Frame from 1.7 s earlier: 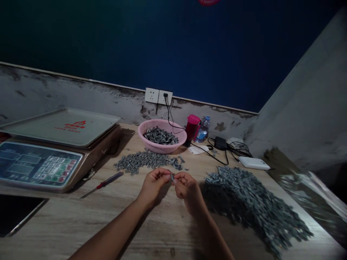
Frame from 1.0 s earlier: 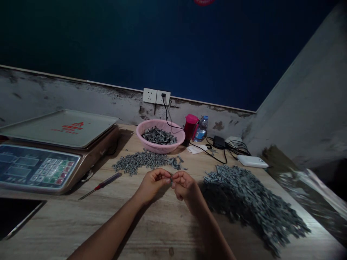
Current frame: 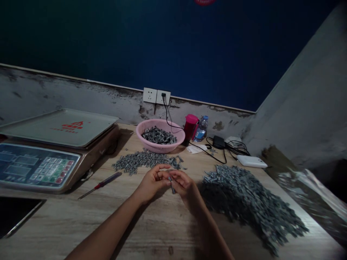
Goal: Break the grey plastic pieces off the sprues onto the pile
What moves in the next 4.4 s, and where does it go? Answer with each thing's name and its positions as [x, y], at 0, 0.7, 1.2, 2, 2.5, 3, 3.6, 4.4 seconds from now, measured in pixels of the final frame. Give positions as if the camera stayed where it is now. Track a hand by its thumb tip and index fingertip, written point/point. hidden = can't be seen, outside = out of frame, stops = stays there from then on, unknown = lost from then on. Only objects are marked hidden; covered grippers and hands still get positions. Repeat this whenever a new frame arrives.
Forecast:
grey plastic sprue piece: [172, 184] [169, 176] [169, 181] [168, 184] [170, 182] [170, 176] [172, 178] [172, 180]
left hand: [172, 182]/[170, 168] [170, 179]/[172, 175] [173, 184]/[174, 180] [174, 187]/[175, 183] [171, 182]/[172, 182] [170, 177]/[167, 175] [172, 181]/[168, 177] [170, 182]/[172, 178]
right hand: [170, 182]/[170, 175] [176, 178]/[174, 175] [174, 181]/[176, 183] [173, 182]/[178, 181] [171, 182]/[173, 184] [175, 177]/[174, 178] [174, 180]/[175, 179] [174, 183]/[173, 175]

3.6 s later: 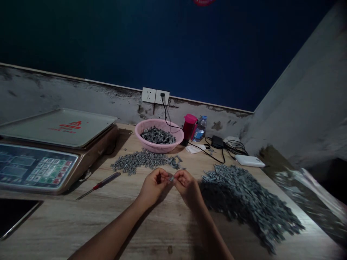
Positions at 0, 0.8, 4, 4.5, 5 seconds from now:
right hand: [174, 180]/[174, 179] [174, 183]/[172, 175] stops

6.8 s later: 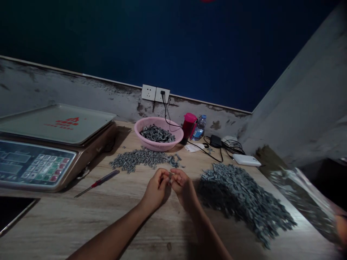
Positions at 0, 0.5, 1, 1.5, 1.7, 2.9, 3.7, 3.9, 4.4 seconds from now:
grey plastic sprue piece: [170, 178] [167, 178] [168, 180] [169, 180] [169, 181] [214, 184] hidden hidden hidden
left hand: [168, 177]/[169, 176] [166, 180]/[170, 179] [168, 181]/[172, 179] [168, 181]/[172, 179] [167, 181]/[172, 181] [160, 173]/[162, 175] [152, 170]/[154, 170] [154, 169]/[156, 170] [166, 171]/[163, 168]
right hand: [171, 180]/[170, 171] [171, 180]/[172, 171] [171, 179]/[173, 170] [172, 178]/[174, 170] [172, 179]/[172, 173] [219, 185]/[217, 183] [172, 166]/[172, 168] [176, 168]/[176, 171] [171, 170]/[172, 171]

